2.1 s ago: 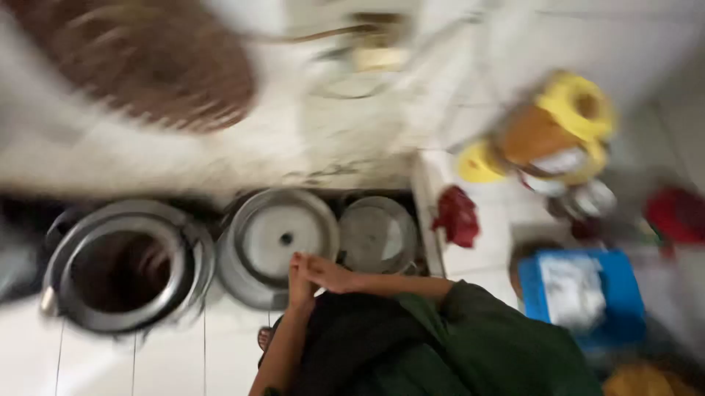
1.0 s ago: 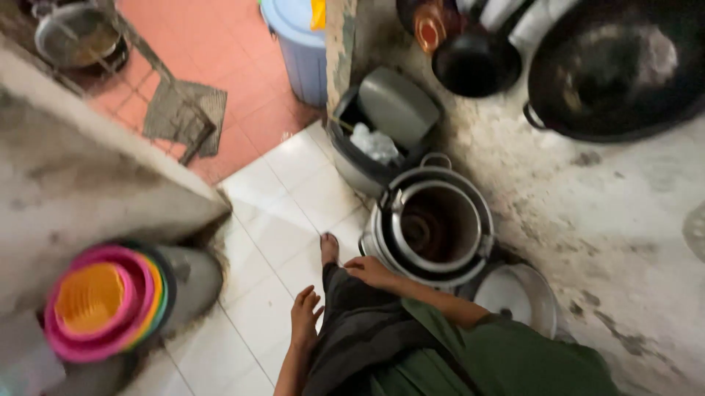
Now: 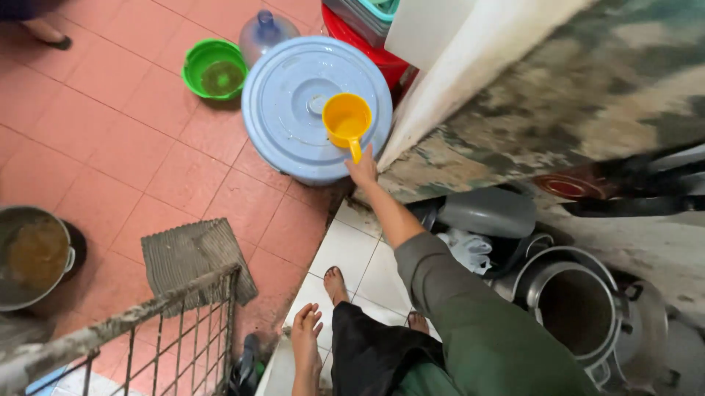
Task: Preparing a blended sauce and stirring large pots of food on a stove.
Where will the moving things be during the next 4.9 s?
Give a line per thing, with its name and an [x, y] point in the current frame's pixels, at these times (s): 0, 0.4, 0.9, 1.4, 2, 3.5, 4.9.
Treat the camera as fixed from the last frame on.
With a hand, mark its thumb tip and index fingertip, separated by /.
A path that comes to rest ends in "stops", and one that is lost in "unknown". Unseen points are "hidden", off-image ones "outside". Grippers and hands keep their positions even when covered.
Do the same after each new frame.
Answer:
yellow plastic water dipper: [347, 120] [345, 133] [380, 238] outside outside outside outside
left hand: [309, 313]/[310, 305] [311, 301]/[312, 295] [357, 306]/[353, 294] [474, 364]/[473, 349] outside outside outside
right hand: [345, 158]/[370, 141] [347, 169]/[354, 168] [394, 285]/[400, 281] outside outside outside outside

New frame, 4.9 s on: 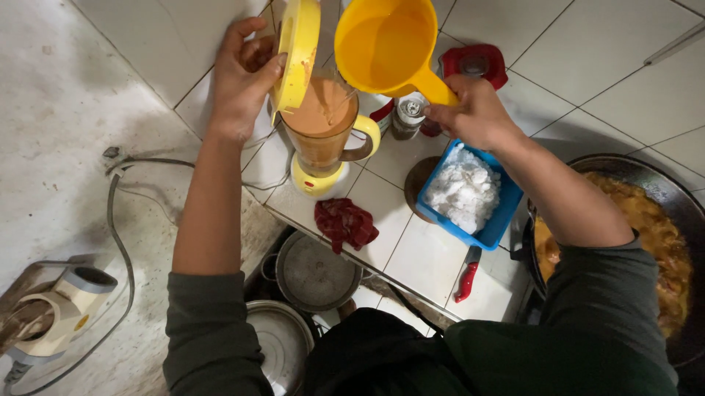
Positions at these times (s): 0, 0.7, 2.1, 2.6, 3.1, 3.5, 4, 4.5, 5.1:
yellow plastic water dipper: [388, 46] [425, 72] [389, 242] [386, 246] [375, 250] [329, 261] [272, 287] [257, 318] [255, 326]
yellow blender lid: [297, 52] [304, 49] [326, 83] [326, 94] [328, 103] [319, 98] stops
left hand: [283, 61]/[263, 23] [291, 52]/[271, 12] [336, 98]/[319, 51] [335, 110]/[322, 65] [339, 117]/[324, 78] [317, 290]/[299, 284] [321, 301]/[319, 293] [297, 334]/[298, 325] [296, 343]/[295, 333]
right hand: [426, 112]/[429, 99] [467, 153]/[471, 151] [412, 296]/[412, 289] [412, 299]/[411, 291] [404, 302]/[403, 296] [366, 306]/[368, 291] [318, 324]/[312, 309] [310, 184]/[346, 157] [308, 183]/[347, 156]

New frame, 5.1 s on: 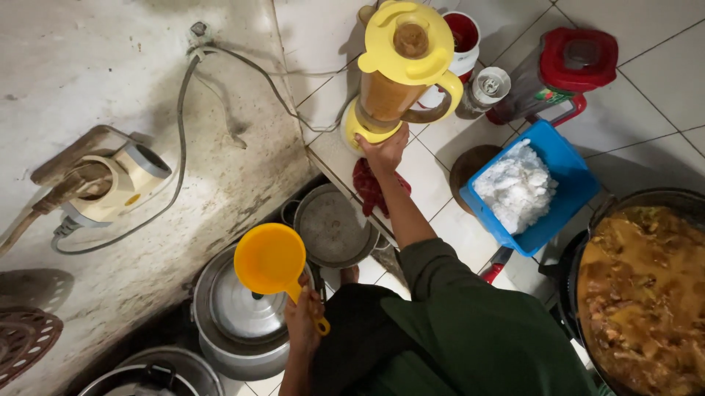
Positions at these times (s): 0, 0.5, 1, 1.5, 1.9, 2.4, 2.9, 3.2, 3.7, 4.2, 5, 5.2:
yellow plastic water dipper: [271, 261] [275, 263] [274, 262] [275, 261] [277, 261] [279, 260] [278, 262] [274, 263] [264, 293] outside outside outside
left hand: [305, 288]/[306, 279] [309, 290]/[309, 282] [309, 288]/[311, 281] [308, 290]/[311, 280] [311, 289]/[313, 280] [315, 289]/[315, 282] [314, 290]/[315, 282] [311, 290]/[313, 282] [307, 310]/[307, 300] outside outside outside
right hand: [356, 137]/[403, 119] [357, 136]/[400, 116] [357, 136]/[402, 117] [356, 137]/[402, 118] [357, 136]/[399, 114] [355, 136]/[398, 115] [355, 136]/[399, 115] [351, 147]/[402, 121] [357, 150]/[390, 129] [270, 384]/[260, 369] outside outside

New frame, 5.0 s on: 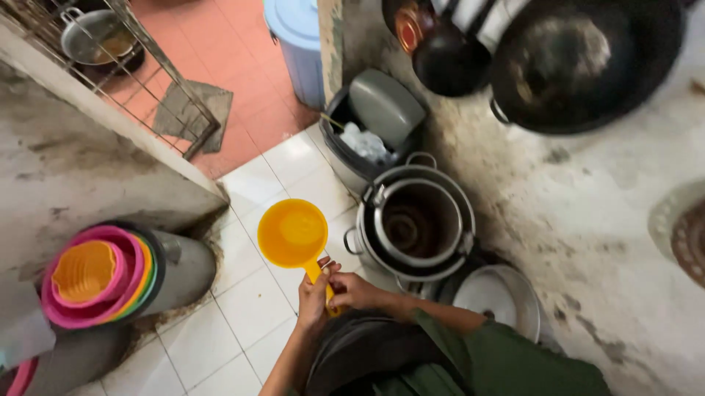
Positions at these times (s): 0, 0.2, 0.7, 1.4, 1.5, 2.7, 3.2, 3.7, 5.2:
yellow plastic water dipper: [293, 235] [268, 180] [231, 55] outside outside outside hidden hidden hidden
left hand: [326, 270]/[327, 258] [304, 220]/[307, 213] [256, 111]/[266, 112] [249, 31]/[266, 47] [258, 23]/[272, 40] [289, 62]/[293, 73] [301, 177]/[305, 187] [390, 272]/[392, 279] [492, 364]/[486, 357]
right hand: [331, 302]/[322, 290] [305, 254]/[296, 240] [245, 142]/[246, 131] [274, 35]/[280, 35] [281, 31]/[288, 29] [276, 157]/[279, 165] [259, 241]/[262, 249] [289, 312]/[291, 321] outside

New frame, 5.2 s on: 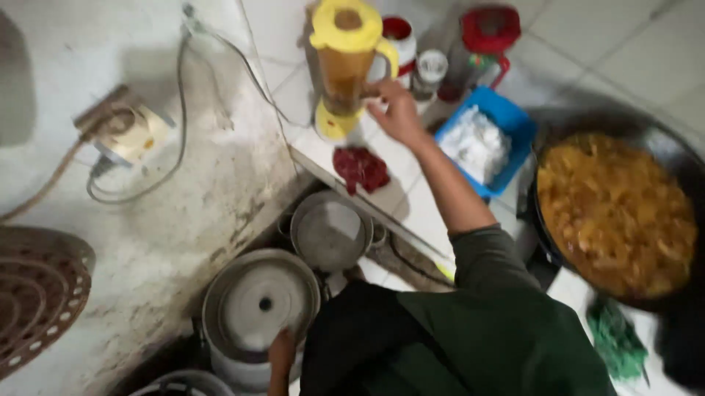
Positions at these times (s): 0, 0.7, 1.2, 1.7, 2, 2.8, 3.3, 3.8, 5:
yellow blender lid: [347, 23] [338, 24] [340, 5] outside outside outside outside [336, 20] [342, 28]
left hand: [296, 332]/[294, 329] [314, 237]/[311, 235] [315, 255]/[312, 252] [315, 254]/[312, 250] [315, 256]/[312, 252] [321, 247]/[319, 244] [318, 249]/[316, 246] [316, 259]/[315, 256] [317, 269]/[313, 263]
right hand: [368, 105]/[366, 89] [351, 45]/[323, 9] [351, 14]/outside outside outside outside outside [326, 25]/outside [331, 124]/[331, 123]

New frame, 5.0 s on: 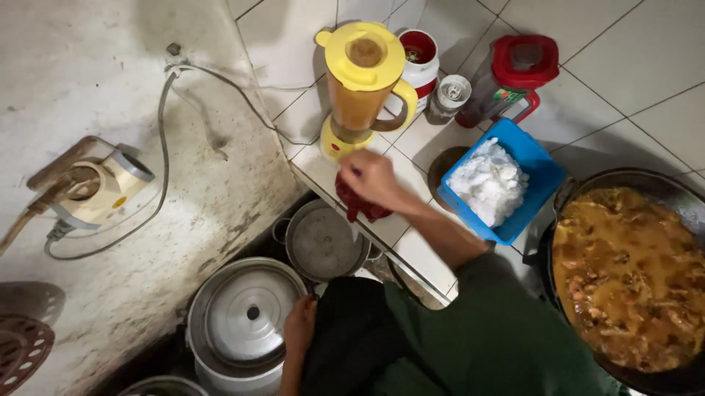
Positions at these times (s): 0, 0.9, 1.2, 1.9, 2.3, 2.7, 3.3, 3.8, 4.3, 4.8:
right hand: [344, 162]/[344, 161] [333, 145]/[373, 120] stops

